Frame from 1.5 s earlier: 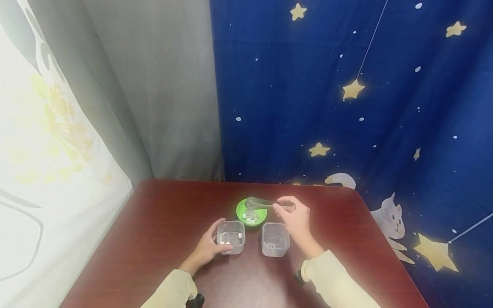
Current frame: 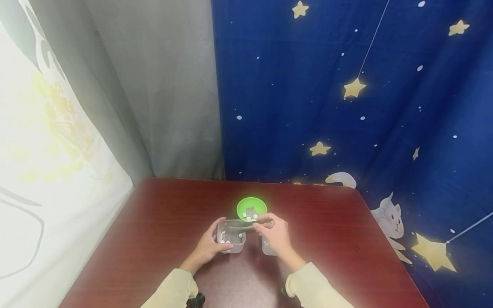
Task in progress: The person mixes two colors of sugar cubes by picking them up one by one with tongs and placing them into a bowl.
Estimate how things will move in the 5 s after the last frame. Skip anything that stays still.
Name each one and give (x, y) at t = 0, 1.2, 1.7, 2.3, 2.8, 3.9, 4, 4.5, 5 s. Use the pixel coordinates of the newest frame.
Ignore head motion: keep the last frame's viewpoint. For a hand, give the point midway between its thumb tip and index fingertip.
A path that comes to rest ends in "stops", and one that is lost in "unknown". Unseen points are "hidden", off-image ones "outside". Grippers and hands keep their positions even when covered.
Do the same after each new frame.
metal tongs: (248, 226) (240, 229) (241, 225) (240, 229) (246, 220) (239, 228) (238, 228) (239, 227) (242, 223)
right hand: (251, 223) (241, 226) (243, 223) (242, 226) (247, 218) (239, 225) (239, 224) (239, 224) (242, 220)

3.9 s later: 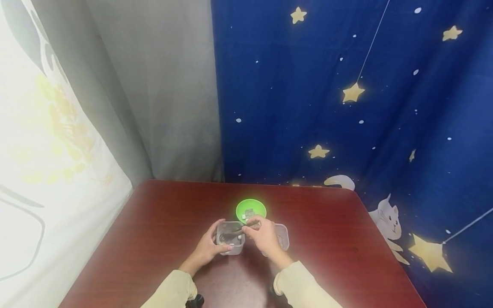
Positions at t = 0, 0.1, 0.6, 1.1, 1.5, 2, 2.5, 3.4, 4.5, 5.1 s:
metal tongs: (240, 231) (239, 231) (239, 230) (242, 226) (249, 219) (256, 213) (262, 202) (271, 196) (246, 225) (241, 230)
white sugar cube: hidden hidden hidden hidden hidden hidden hidden (249, 201) (246, 211) (246, 211)
right hand: (240, 228) (240, 227) (240, 227) (243, 223) (251, 216) (259, 210) (265, 200) (273, 195) (250, 220) (242, 227)

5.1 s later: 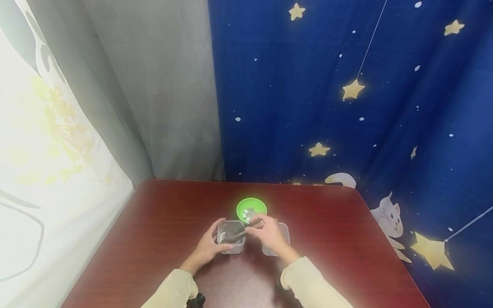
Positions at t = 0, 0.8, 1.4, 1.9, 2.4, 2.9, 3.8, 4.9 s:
metal tongs: (242, 230) (241, 233) (240, 232) (244, 228) (250, 221) (255, 219) (265, 213) (264, 213)
right hand: (243, 227) (239, 233) (240, 230) (243, 226) (250, 220) (258, 217) (267, 212) (265, 214)

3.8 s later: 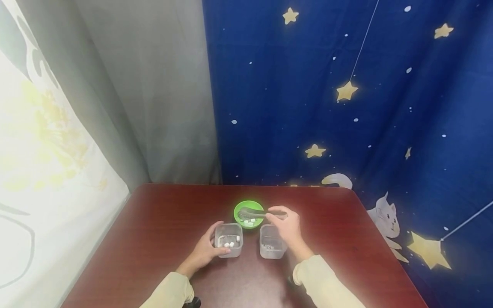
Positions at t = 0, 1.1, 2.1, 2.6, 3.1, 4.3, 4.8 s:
metal tongs: (261, 214) (260, 214) (240, 234) (238, 235) (239, 233) (249, 223) (254, 215)
right hand: (264, 213) (262, 215) (242, 231) (238, 234) (239, 232) (250, 220) (257, 213)

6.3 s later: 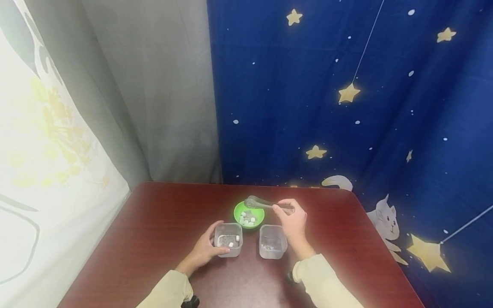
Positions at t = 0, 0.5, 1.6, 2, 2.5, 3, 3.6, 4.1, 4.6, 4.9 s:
metal tongs: (268, 204) (267, 206) (247, 230) (244, 233) (242, 234) (243, 232) (246, 222) (255, 212) (265, 201) (268, 198)
right hand: (272, 205) (271, 207) (250, 226) (246, 228) (241, 230) (242, 230) (248, 217) (257, 210) (269, 201) (273, 198)

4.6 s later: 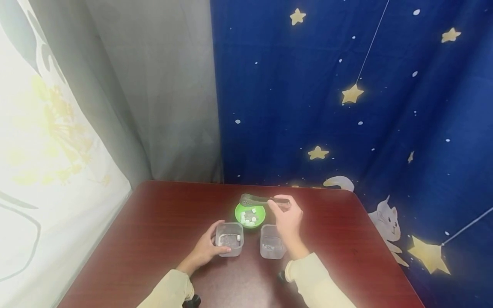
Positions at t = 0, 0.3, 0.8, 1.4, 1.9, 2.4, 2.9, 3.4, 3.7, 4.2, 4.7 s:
metal tongs: (263, 200) (267, 197) (271, 197) (264, 208) (252, 218) (246, 224) (242, 228) (242, 228) (244, 226) (248, 218) (254, 210)
right hand: (268, 200) (271, 197) (275, 197) (268, 206) (253, 216) (245, 219) (239, 224) (240, 224) (242, 221) (247, 214) (256, 206)

